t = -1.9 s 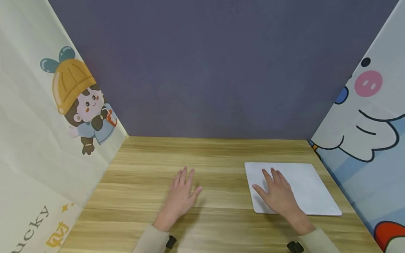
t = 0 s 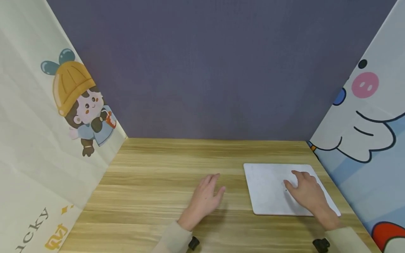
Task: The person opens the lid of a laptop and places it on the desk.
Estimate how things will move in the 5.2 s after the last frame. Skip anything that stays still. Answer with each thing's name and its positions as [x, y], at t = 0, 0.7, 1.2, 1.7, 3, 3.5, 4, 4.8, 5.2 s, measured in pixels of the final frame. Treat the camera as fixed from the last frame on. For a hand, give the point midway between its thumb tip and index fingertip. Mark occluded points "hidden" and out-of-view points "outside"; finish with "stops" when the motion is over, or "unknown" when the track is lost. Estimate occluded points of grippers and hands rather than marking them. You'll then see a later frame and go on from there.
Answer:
left hand: [224, 182] [229, 182] [234, 183] [240, 184] [248, 185] [250, 184] [254, 184] [258, 187] [255, 190]
right hand: [292, 178] [300, 178] [307, 178] [315, 179] [318, 185] stops

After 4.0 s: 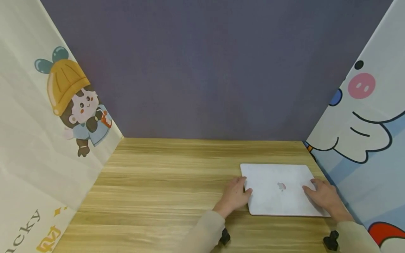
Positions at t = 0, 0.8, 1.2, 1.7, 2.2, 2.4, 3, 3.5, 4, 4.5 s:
silver laptop: [285, 188] [285, 189] [283, 188] [277, 188] [270, 187] [268, 187] [262, 187] [256, 186] [249, 185] [240, 185]
left hand: [251, 184] [255, 187] [252, 190] [247, 189] [241, 187] [239, 186] [233, 186] [228, 186] [221, 184] [213, 184]
right hand: [313, 185] [314, 186] [312, 186] [306, 187] [300, 187] [298, 187] [292, 187] [287, 187] [280, 188] [271, 188]

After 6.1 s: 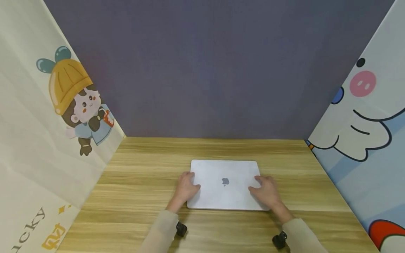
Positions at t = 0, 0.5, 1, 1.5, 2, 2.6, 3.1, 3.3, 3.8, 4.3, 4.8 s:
left hand: [198, 181] [194, 181] [192, 180] [192, 179] [190, 183] [191, 189] [193, 194] stops
right hand: [255, 185] [251, 185] [249, 183] [249, 183] [251, 187] [247, 198] [247, 201] stops

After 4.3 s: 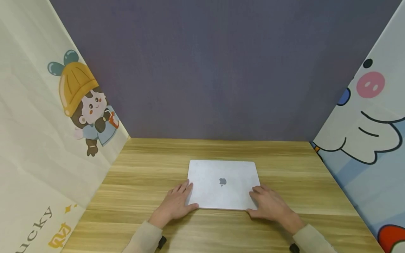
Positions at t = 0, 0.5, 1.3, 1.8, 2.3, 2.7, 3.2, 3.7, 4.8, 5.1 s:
right hand: [252, 205] [252, 205] [253, 206] [253, 204] [254, 204] [256, 201] [257, 198] [258, 193] [258, 188] [258, 185]

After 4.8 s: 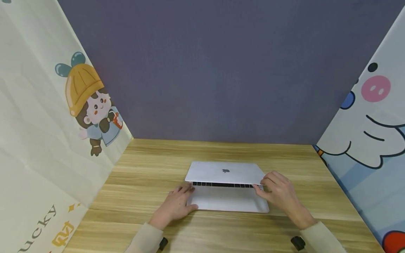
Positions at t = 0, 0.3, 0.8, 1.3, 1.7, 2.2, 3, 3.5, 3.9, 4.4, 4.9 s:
silver laptop: [226, 184] [226, 185] [226, 184] [226, 184] [226, 183] [226, 183] [226, 181] [226, 179] [226, 177] [226, 176] [226, 174]
right hand: [261, 187] [261, 183] [261, 178] [261, 175] [261, 173] [260, 168] [256, 160] [255, 154] [255, 149] [253, 144] [253, 139]

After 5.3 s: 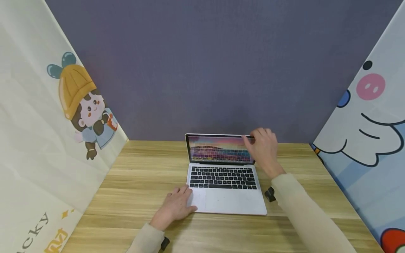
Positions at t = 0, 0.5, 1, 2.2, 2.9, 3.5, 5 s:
right hand: [249, 137] [249, 134] [248, 131] [246, 128] stops

